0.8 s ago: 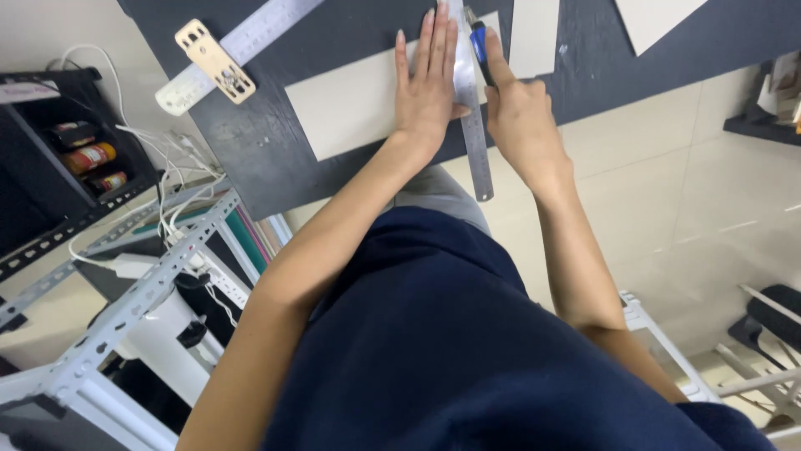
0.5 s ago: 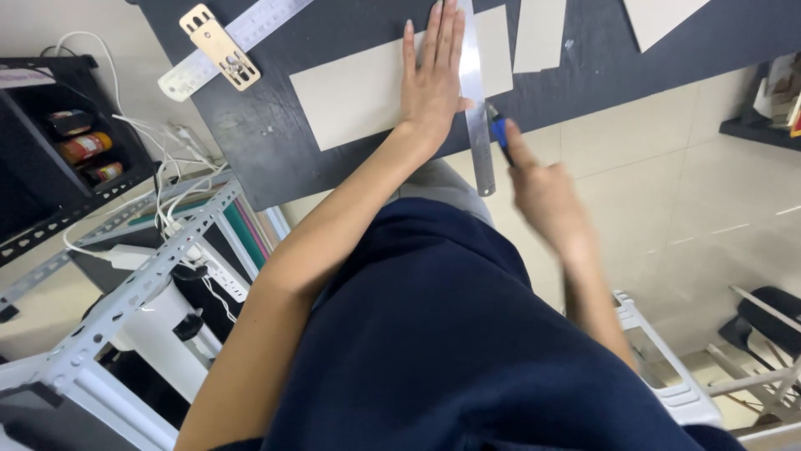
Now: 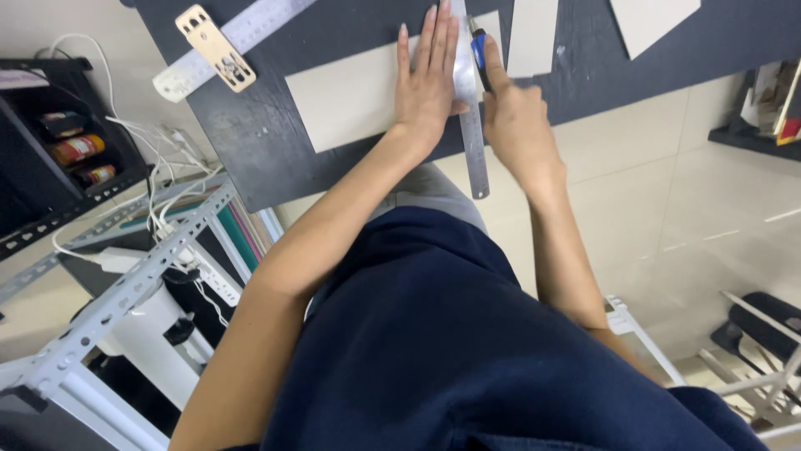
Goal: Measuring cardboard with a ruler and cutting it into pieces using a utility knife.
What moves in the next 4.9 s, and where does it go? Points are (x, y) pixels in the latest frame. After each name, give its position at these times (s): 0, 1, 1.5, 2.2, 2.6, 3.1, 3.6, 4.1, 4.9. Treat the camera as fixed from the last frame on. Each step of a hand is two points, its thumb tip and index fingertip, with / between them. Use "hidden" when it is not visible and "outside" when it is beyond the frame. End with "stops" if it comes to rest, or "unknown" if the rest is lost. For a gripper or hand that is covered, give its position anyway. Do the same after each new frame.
blue and black utility knife: (481, 53) (536, 140) (623, 94) (549, 109) (495, 151) (472, 120) (461, 116) (465, 114) (472, 121)
narrow steel ruler: (468, 98) (488, 37) outside outside (430, 86) (444, 114) (442, 106) (444, 101) (442, 99)
long cardboard strip: hidden outside outside (370, 35) (375, 94) stops
left hand: (461, 104)/(454, 14) (401, 118)/(409, 43) unknown
right hand: (492, 95)/(489, 35) (489, 163)/(508, 158) (561, 103)/(585, 98) (499, 134)/(520, 119) (463, 181)/(484, 169) (477, 156)/(480, 114) (475, 158)/(471, 116) (492, 159)/(467, 109) (491, 161)/(466, 109)

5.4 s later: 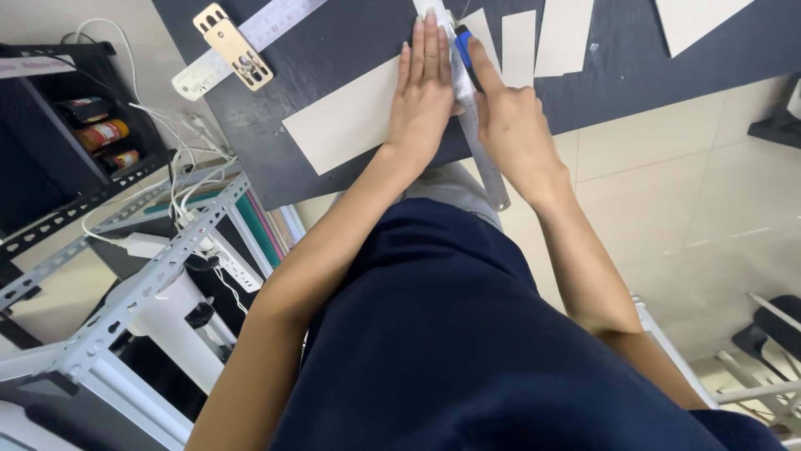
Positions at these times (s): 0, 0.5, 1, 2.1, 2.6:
blue and black utility knife: (467, 53) (489, 40) (487, 131) (500, 110) (550, 127)
long cardboard strip: (388, 98) (385, 93) (386, 97) (375, 114) (374, 105)
small cardboard offcut: hidden hidden hidden (486, 85) (597, 7)
left hand: (455, 102)/(442, 27) (456, 103)/(440, 29) (430, 74)/(441, 26) (451, 113)/(439, 34) (378, 147)/(364, 96)
right hand: (483, 98)/(473, 41) (499, 87)/(487, 33) (507, 166)/(490, 116) (515, 137)/(501, 81) (531, 158)/(555, 150)

